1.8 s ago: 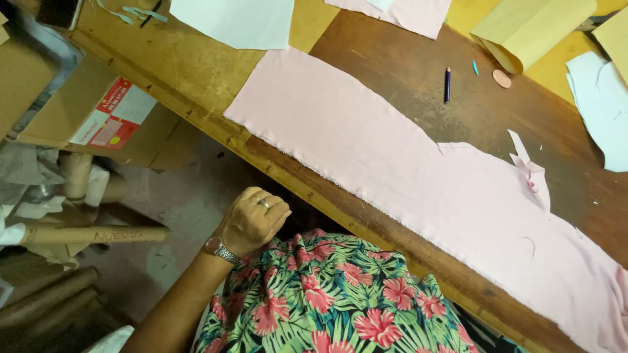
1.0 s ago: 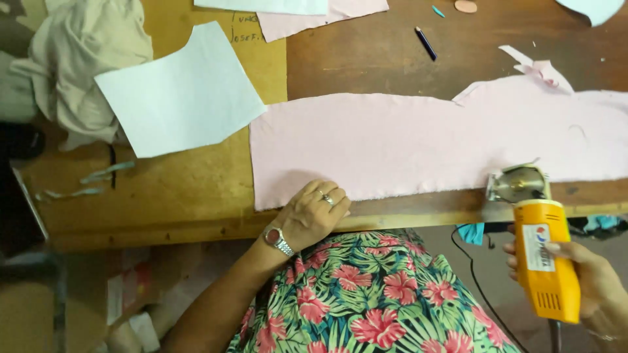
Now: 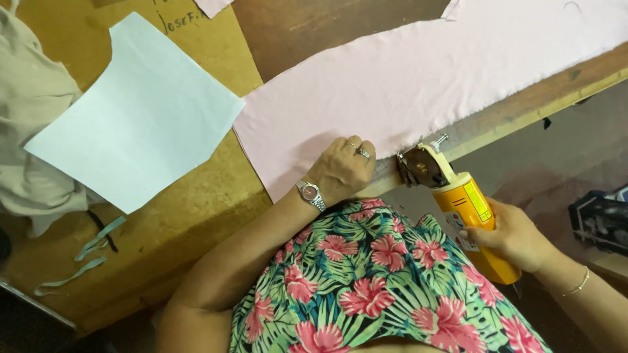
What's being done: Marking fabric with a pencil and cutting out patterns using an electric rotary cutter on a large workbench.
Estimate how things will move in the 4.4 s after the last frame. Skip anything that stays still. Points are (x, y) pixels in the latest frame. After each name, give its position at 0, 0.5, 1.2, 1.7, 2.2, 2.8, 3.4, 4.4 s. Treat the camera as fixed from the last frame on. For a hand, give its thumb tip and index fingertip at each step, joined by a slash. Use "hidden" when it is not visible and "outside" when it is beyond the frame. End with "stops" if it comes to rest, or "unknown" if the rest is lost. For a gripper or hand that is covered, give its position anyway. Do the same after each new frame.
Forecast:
yellow electric rotary cutter: (463, 211) (450, 197) (435, 154) (424, 113) (444, 47) outside (598, 36) (509, 83)
long pink fabric: (432, 83) (432, 83) (432, 83) (432, 83) (432, 83) (512, 22) outside outside
squarish pink fabric panel: hidden hidden hidden hidden (311, 121) (311, 121) (301, 127) (321, 84)
left hand: (360, 144)/(364, 146) (353, 144)/(363, 149) (360, 148)/(362, 153) (361, 152)/(359, 164) (359, 151)/(365, 159) (500, 76)/(488, 25) (370, 106)/(326, 85) (401, 137)/(395, 115)
right hand: (463, 233)/(469, 225) (445, 221)/(456, 213) (427, 176)/(440, 174) (418, 132)/(432, 133) (456, 63)/(424, 58) outside/(583, 55) outside/(551, 53) (530, 99)/(498, 98)

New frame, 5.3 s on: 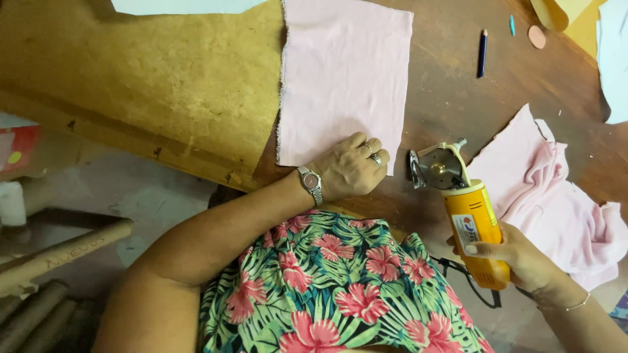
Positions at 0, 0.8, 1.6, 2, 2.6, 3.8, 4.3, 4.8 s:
yellow electric rotary cutter: (470, 214) (460, 194) (449, 180) (443, 167) (443, 127) (512, 186) (496, 208) (499, 202)
left hand: (375, 148)/(371, 165) (382, 151)/(377, 164) (367, 159)/(381, 87) (364, 159)/(376, 89) (364, 157)/(377, 89) (386, 141)/(387, 89) (398, 170)/(422, 113) (402, 147)/(400, 163)
right hand: (469, 249)/(451, 230) (457, 229)/(468, 214) (436, 217)/(448, 207) (420, 205)/(438, 194) (409, 163)/(425, 158) (495, 218)/(485, 188) (486, 239)/(477, 211) (486, 237)/(478, 208)

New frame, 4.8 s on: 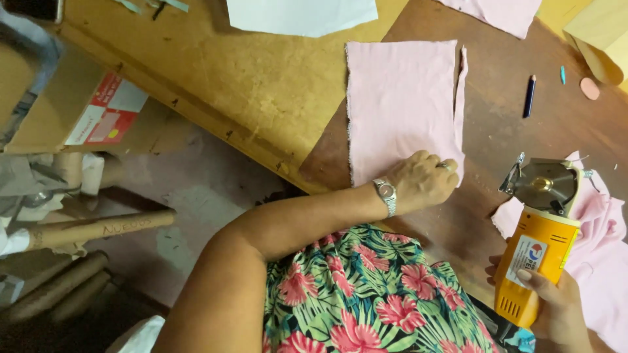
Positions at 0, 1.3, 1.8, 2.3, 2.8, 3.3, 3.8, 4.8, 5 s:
yellow electric rotary cutter: (538, 242) (577, 207) (551, 208) (569, 220) (570, 232) stops
squarish pink fabric panel: (402, 113) (404, 113) (435, 127) stops
white paper pattern: (299, 15) (299, 15) outside outside outside (473, 152) (441, 145) (424, 151) (421, 146)
left hand: (442, 170)/(438, 185) (365, 161)/(361, 160) (276, 56)/(294, 18) (319, 55)/(313, 26) (318, 21)/(321, 16) (417, 169)/(414, 169) (415, 161)/(410, 157) (383, 215)/(398, 194) (386, 218)/(391, 205)
right hand: (520, 273)/(514, 244) (550, 240)/(599, 227) (530, 233)/(596, 225) (568, 244)/(619, 230) (507, 233)/(525, 210) (500, 211)/(481, 190) (470, 195)/(481, 192) (471, 192)/(477, 186) (475, 191)/(477, 186)

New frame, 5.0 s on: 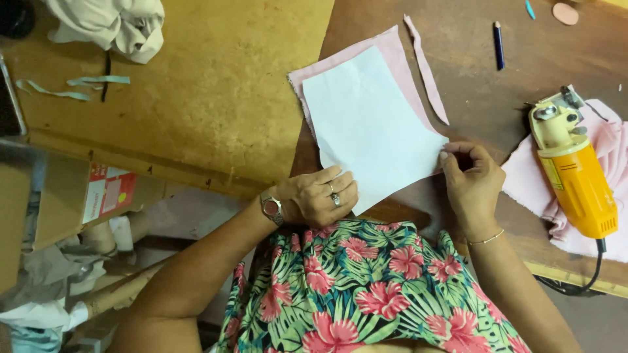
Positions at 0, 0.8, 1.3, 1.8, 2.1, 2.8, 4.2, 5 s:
white paper pattern: (368, 129) (366, 117) (379, 113) (377, 115) (376, 116) (371, 117) (360, 127) (370, 128)
left hand: (352, 210)/(357, 195) (337, 164)/(336, 171) (348, 172)/(346, 171) (349, 172)/(345, 172) (347, 174)/(343, 174) (345, 173)/(343, 172) (329, 172)/(331, 176) (394, 132)/(389, 94)

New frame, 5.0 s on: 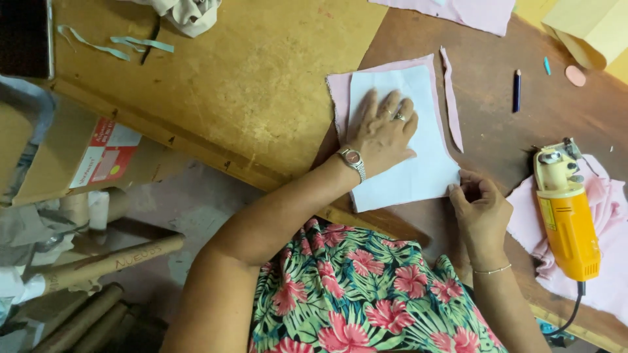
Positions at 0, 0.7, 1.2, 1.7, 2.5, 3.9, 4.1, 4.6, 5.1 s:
dark blue pencil: (516, 91) (510, 78) (378, 71) (364, 71) (395, 73) (382, 83) (356, 90) (445, 44) (492, 67)
left hand: (414, 152)/(416, 115) (416, 154)/(415, 102) (412, 147)/(402, 110) (406, 153)/(394, 101) (408, 150)/(400, 93) (413, 149)/(401, 105) (407, 147)/(398, 108) (403, 138)/(398, 104) (372, 103)/(365, 68)
right hand: (454, 189)/(462, 175) (513, 84)/(514, 75) (371, 77)/(362, 67) (365, 77)/(353, 69) (399, 77)/(390, 72) (384, 79)/(371, 80) (359, 83)/(348, 88) (445, 46)/(441, 39) (553, 146)/(560, 120)

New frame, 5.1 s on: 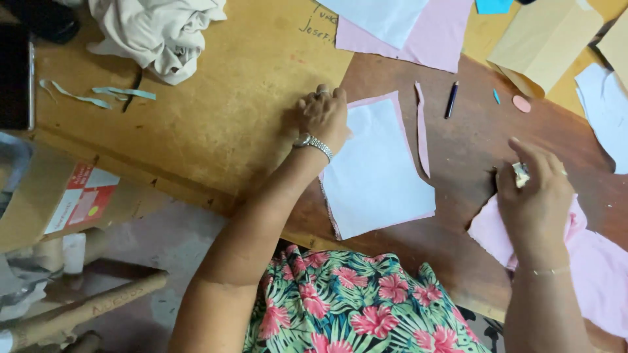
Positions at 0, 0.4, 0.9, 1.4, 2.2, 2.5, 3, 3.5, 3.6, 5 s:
yellow electric rotary cutter: (521, 176) (515, 205) (526, 214) (540, 217) (464, 287) (457, 274) (456, 260) (460, 253) (461, 260) (461, 249)
squarish pink fabric panel: (375, 162) (375, 162) (375, 162) (367, 146) stops
white paper pattern: (375, 169) (338, 104) (240, 79) (234, 84) stops
left hand: (348, 132)/(339, 102) (264, 89)/(257, 86) (186, 90)/(179, 96) (387, 206)/(380, 202) (407, 194)/(410, 199) (411, 195)/(409, 203) (410, 196)/(406, 206) (411, 198)/(405, 207) stops
right hand: (509, 165)/(511, 142) (502, 230)/(542, 207) (503, 237)/(555, 218) (529, 223)/(536, 227) (460, 335)/(462, 324) (444, 315)/(454, 314) (446, 305)/(458, 305) (445, 295)/(460, 292) (448, 301)/(462, 297) (448, 290)/(460, 283)

